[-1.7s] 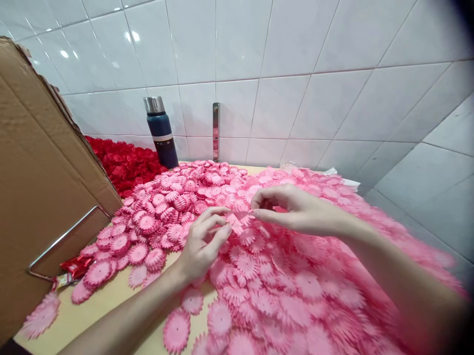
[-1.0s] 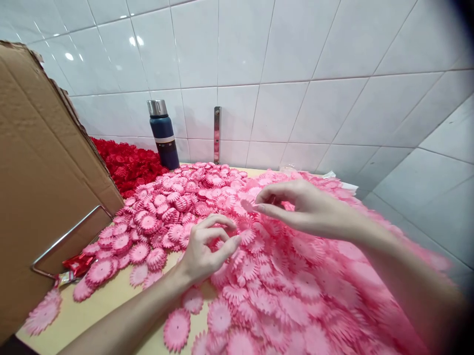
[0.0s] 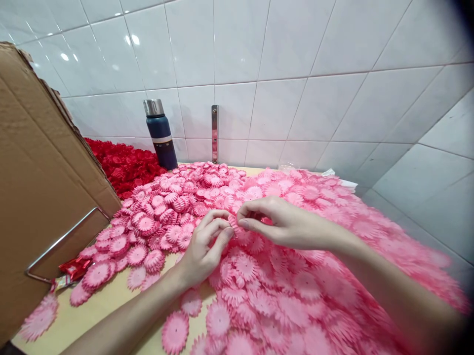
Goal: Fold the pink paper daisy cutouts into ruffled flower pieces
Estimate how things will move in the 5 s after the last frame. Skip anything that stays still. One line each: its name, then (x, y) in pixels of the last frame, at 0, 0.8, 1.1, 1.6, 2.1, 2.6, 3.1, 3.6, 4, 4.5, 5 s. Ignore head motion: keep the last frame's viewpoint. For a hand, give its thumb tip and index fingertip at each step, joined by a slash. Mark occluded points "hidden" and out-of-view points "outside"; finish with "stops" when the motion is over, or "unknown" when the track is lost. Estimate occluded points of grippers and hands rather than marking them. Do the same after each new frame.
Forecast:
thin stack of pink paper daisy cutouts: (233, 224) (228, 227) (228, 227) (232, 226) (234, 227) (234, 228) (237, 230) (235, 231) (229, 228) stops
left hand: (231, 228)/(236, 238) (228, 229)/(229, 244) (240, 240)/(233, 244) (234, 231)/(237, 235) (235, 233)/(239, 235) (235, 233)/(239, 236) (237, 238)/(242, 241) (233, 233)/(238, 244) (226, 228)/(229, 243) (221, 228)/(225, 247) (224, 231)/(226, 247)
right hand: (240, 222)/(248, 233) (258, 200)/(267, 209) (250, 209)/(257, 220) (235, 231)/(240, 241) (238, 231)/(246, 240) (237, 236)/(241, 242) (237, 239)/(242, 243) (239, 235)/(244, 243) (258, 215)/(261, 223) (263, 197)/(268, 206) (257, 221)/(271, 217)

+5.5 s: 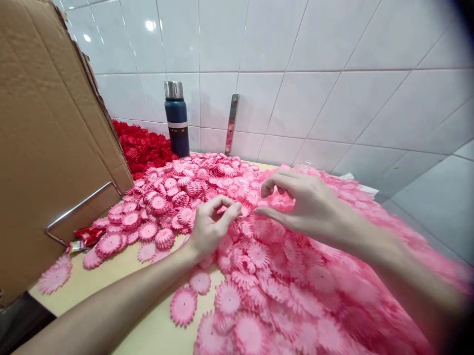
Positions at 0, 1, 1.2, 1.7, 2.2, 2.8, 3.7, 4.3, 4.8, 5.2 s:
thick stack of pink paper daisy cutouts: (184, 306) (184, 306) (185, 289) (249, 201) (248, 203) (246, 207) (250, 208) (249, 208) (251, 206) (256, 209)
left hand: (240, 204)/(240, 216) (226, 195)/(229, 206) (227, 196)/(229, 206) (243, 208)/(244, 191) (252, 217)/(248, 197) (250, 217)/(249, 201) (254, 216)/(252, 199) (252, 214)/(249, 199) (252, 213)/(251, 197) (254, 215)/(255, 201)
right hand: (256, 211)/(264, 206) (199, 341)/(206, 327) (209, 318)/(205, 317) (258, 210)/(255, 206) (256, 202)/(254, 204) (254, 209)/(250, 208) (256, 210)/(251, 202) (258, 215)/(251, 203) (266, 204)/(269, 197) (279, 198)/(274, 201)

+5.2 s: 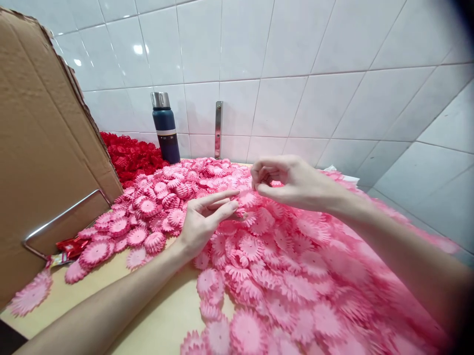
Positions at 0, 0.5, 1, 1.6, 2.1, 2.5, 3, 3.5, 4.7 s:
left hand: (240, 205)/(240, 192) (243, 213)/(241, 194) (244, 210)/(240, 196) (241, 204)/(237, 189) (239, 203)/(237, 187) (245, 212)/(241, 187) stops
right hand: (263, 188)/(258, 190) (246, 198)/(253, 206) (255, 183)/(267, 188) (253, 201)/(256, 197) (252, 206)/(256, 202) (253, 207)/(257, 200) (250, 208)/(255, 201) (250, 208)/(254, 201) (264, 194)/(265, 194)

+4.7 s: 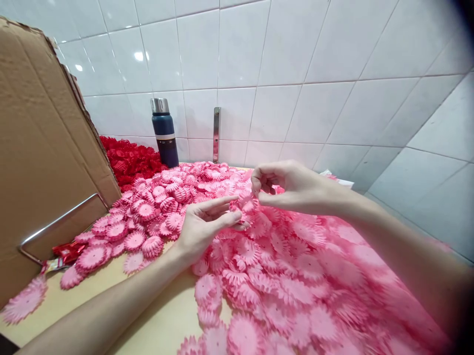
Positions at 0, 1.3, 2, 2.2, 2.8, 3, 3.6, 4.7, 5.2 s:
left hand: (242, 214)/(240, 195) (240, 215)/(235, 196) (241, 217)/(235, 195) (243, 220)/(237, 198) (248, 227)/(239, 196) (249, 228)/(241, 200) (247, 223)/(240, 204) stops
right hand: (261, 198)/(262, 198) (248, 202)/(255, 209) (246, 206)/(251, 199) (246, 210)/(254, 202) (248, 211)/(252, 204) (247, 210)/(255, 202) (257, 205)/(258, 203) (252, 211)/(249, 219) (248, 210)/(252, 222)

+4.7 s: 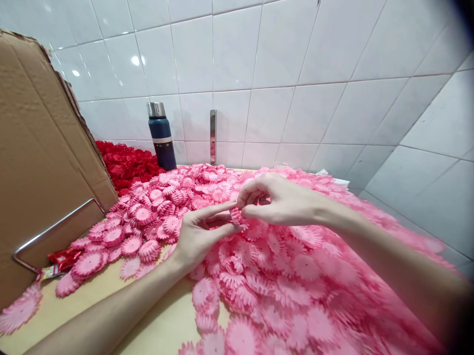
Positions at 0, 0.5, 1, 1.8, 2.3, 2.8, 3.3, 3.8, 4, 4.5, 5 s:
thick stack of pink paper daisy cutouts: (237, 216) (236, 215) (235, 210) (233, 207) (235, 212) (234, 213) (228, 204) (236, 212) stops
left hand: (241, 228)/(238, 203) (241, 228)/(238, 202) (240, 224)/(233, 200) (240, 222)/(230, 197) (239, 226)/(234, 201) (239, 227)/(234, 204) (233, 216)/(224, 196) (240, 227)/(233, 202) (241, 228)/(235, 202) (243, 229)/(238, 204) (241, 226)/(235, 201)
right hand: (248, 213)/(246, 221) (244, 213)/(248, 224) (250, 200)/(254, 208) (247, 209)/(246, 205) (239, 211)/(241, 207) (244, 211)/(254, 215) (249, 204)/(262, 208) (245, 214)/(257, 203) (244, 219)/(255, 205) (250, 214)/(256, 203) (244, 215)/(244, 209)

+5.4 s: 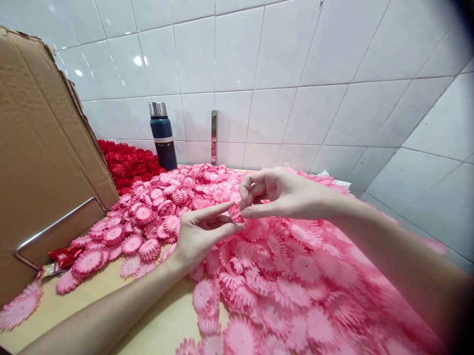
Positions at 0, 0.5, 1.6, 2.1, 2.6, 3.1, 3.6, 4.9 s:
left hand: (242, 227)/(235, 201) (241, 228)/(235, 202) (241, 227)/(233, 201) (237, 217)/(231, 195) (237, 222)/(231, 196) (236, 222)/(229, 203) (227, 206)/(215, 216) (232, 207)/(220, 202)
right hand: (242, 217)/(245, 208) (246, 221)/(247, 209) (246, 218)/(256, 201) (245, 207)/(250, 202) (243, 210)/(245, 218) (241, 211)/(251, 214) (239, 205)/(251, 206) (240, 194)/(258, 199)

